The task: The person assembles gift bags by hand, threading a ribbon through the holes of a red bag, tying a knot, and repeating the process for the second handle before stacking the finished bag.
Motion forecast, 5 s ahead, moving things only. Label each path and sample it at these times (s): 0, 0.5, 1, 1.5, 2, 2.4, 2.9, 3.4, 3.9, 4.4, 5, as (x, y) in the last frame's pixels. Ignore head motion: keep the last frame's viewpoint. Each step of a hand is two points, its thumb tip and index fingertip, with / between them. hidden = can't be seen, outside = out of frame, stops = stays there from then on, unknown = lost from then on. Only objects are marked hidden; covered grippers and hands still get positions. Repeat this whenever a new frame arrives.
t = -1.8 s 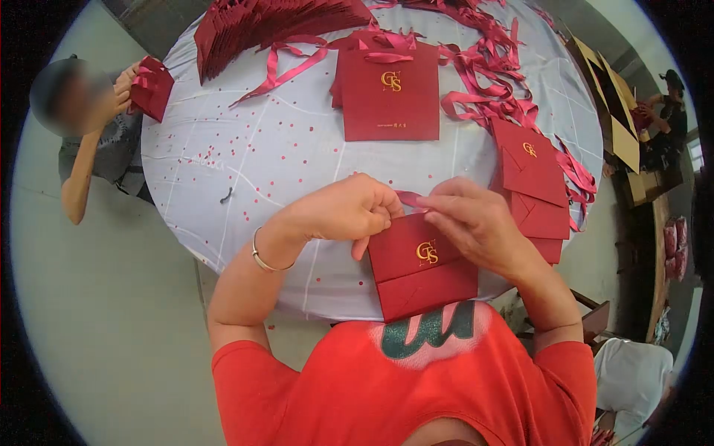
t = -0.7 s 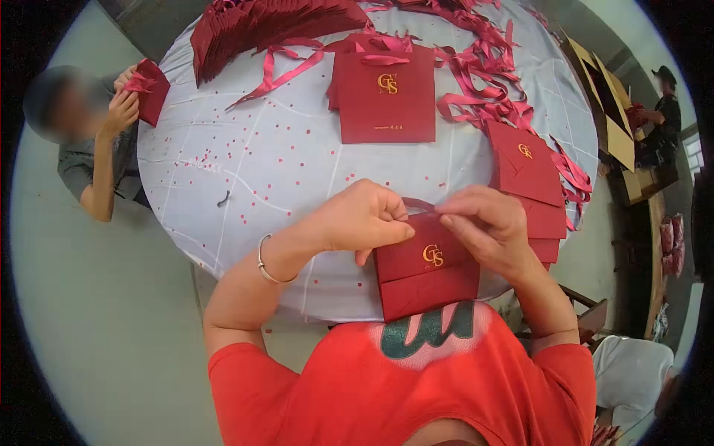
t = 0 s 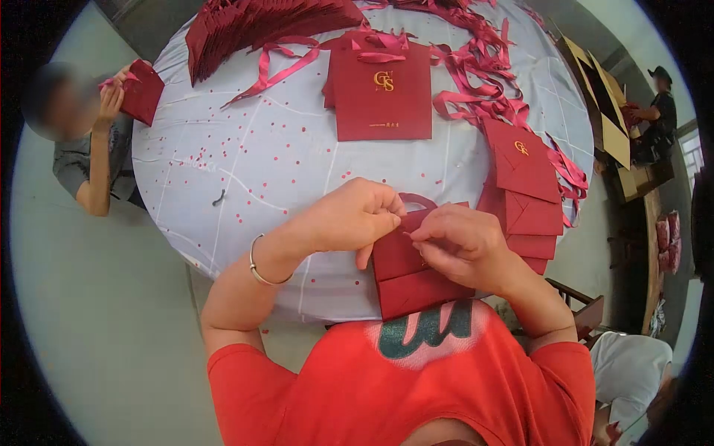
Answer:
red paper gift bag with gold logo: (422, 265) (420, 269) (421, 268) (421, 268) (445, 270) stops
pink satin ribbon: (416, 200) (415, 200) (410, 197) (411, 196) (453, 274) (450, 280) (450, 273) (435, 248) (437, 243) (436, 241) (429, 229)
left hand: (395, 222)/(398, 225) (391, 224)/(396, 228) (391, 223)/(397, 229) (388, 223)/(400, 228) (409, 238)/(412, 229) (410, 244)/(410, 224) (413, 245)/(417, 233) (412, 255)/(418, 228) (410, 248)/(416, 220) (413, 246)/(424, 218) (415, 250)/(420, 227)
right hand: (422, 244)/(422, 235) (421, 242)/(423, 235) (415, 233)/(416, 227) (412, 235)/(415, 228) (424, 212)/(413, 198) (422, 230)/(402, 219) (418, 221)/(410, 197) (426, 165)/(437, 160) (434, 182)/(427, 167) (412, 191)/(420, 184) (409, 148)/(416, 138)

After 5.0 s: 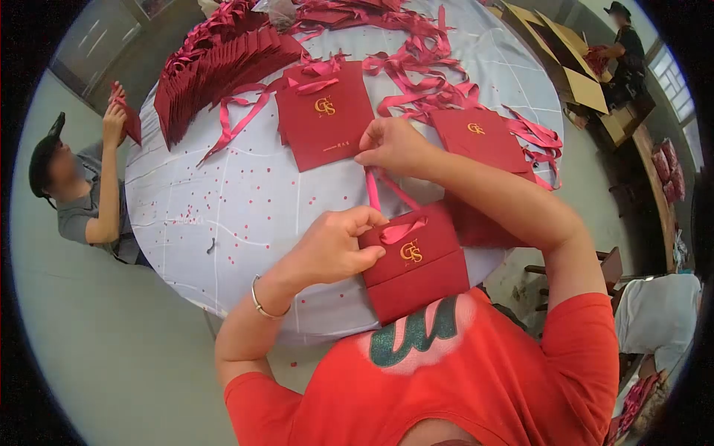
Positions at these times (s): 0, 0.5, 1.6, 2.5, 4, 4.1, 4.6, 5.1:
pink satin ribbon: (399, 231) (396, 229) (402, 229) (406, 224) (390, 227) (390, 226) (387, 228) (383, 230)
left hand: (380, 253)/(381, 231) (375, 247)/(380, 226) (382, 248)/(380, 228) (390, 238)/(386, 223) (361, 234)/(348, 223) (363, 235)/(344, 227) (365, 236)/(351, 227) (358, 243)/(349, 230)
right hand: (361, 161)/(365, 150) (431, 222)/(423, 216) (408, 206)/(421, 205) (406, 183)/(413, 188) (420, 228)/(419, 212) (418, 228)/(418, 213) (390, 198)/(390, 190) (374, 220)/(361, 219)

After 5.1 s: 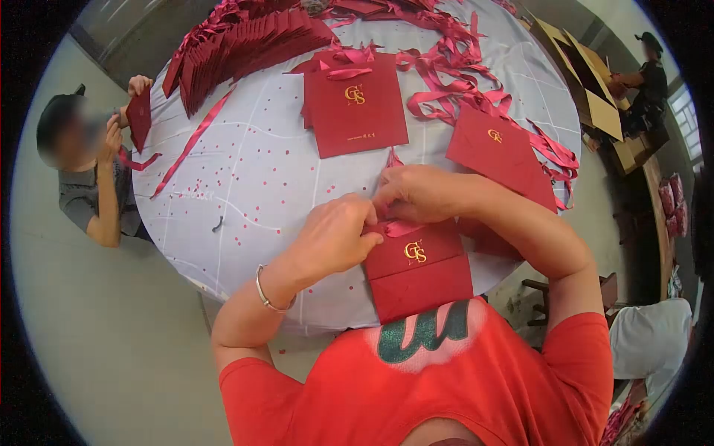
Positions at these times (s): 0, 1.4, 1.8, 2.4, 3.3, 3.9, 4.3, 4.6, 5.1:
red paper gift bag with gold logo: (416, 266) (419, 271) (419, 273) (421, 276) (435, 274) (427, 280) (422, 288) (426, 286) (429, 285)
pink satin ribbon: (402, 229) (409, 228) (408, 229) (410, 230) (423, 214) (401, 233) (401, 244) (409, 244) (409, 241)
left hand: (376, 238)/(368, 224) (378, 234)/(366, 222) (386, 235)/(382, 204) (389, 231)/(380, 191) (420, 233)/(412, 224) (378, 257)/(377, 237) (365, 255)/(363, 245) (373, 251)/(371, 245) (378, 251)/(380, 249)
right hand: (394, 218)/(380, 214) (433, 236)/(450, 217) (434, 240)/(435, 212) (438, 242)/(444, 208) (447, 245)/(452, 232) (412, 217)/(407, 210) (403, 236)/(405, 233) (384, 242)/(396, 240) (379, 226)/(388, 230)

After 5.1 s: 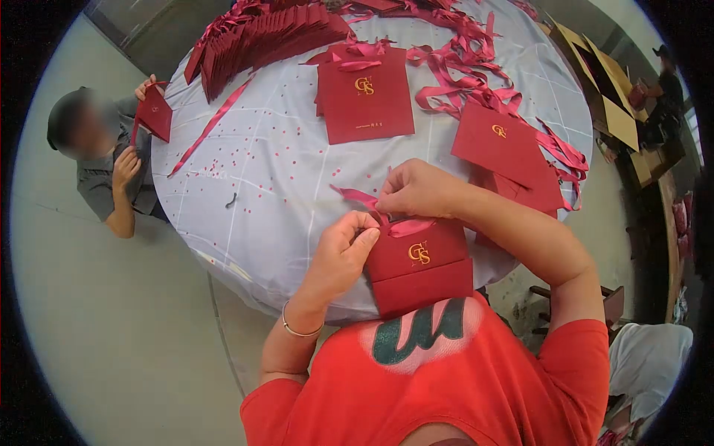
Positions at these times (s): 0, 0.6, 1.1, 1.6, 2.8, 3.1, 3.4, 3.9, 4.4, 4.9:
red paper gift bag with gold logo: (419, 265) (399, 248) (439, 98) (370, 237) (398, 218) stops
pink satin ribbon: (409, 227) (386, 207) (371, 183) (354, 153) (373, 149) stops
pink satin ribbon: hidden hidden hidden hidden hidden (506, 88) (488, 94) (406, 204) (456, 262) (478, 199)
left hand: (376, 232)/(378, 230) (344, 220)/(347, 221) (372, 254)/(376, 226) outside (567, 418)/(608, 406) (575, 396)/(621, 372) (522, 326)/(544, 304) (391, 190)/(413, 187) (453, 242)/(455, 247) (403, 212)/(399, 190)
right hand: (379, 208)/(388, 214) (430, 234)/(443, 182) (489, 129)/(486, 98) (389, 289)/(379, 269) (495, 108)/(497, 104) (502, 73)/(504, 76) (490, 88)/(483, 79) (460, 239)/(455, 227) (436, 219)/(428, 216) (427, 240)/(418, 223)

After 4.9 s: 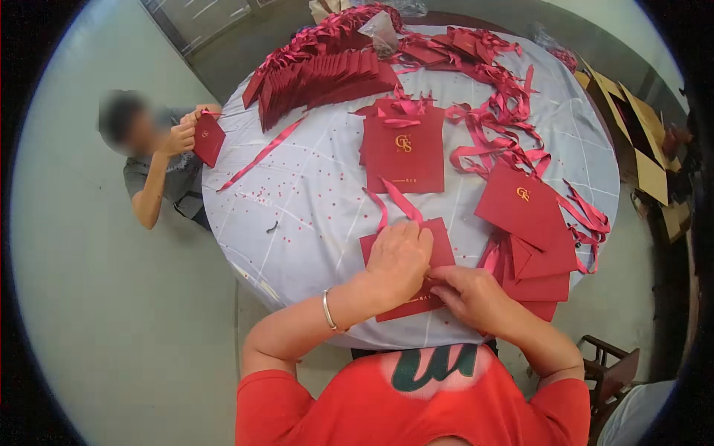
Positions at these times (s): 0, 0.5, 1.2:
pink satin ribbon: (489, 259) (488, 257) (476, 318)
left hand: (422, 263)/(420, 244) (423, 237)/(419, 223) (416, 251)/(426, 241)
right hand: (437, 290)/(432, 275) (436, 286)/(434, 275) (440, 274)/(436, 271)

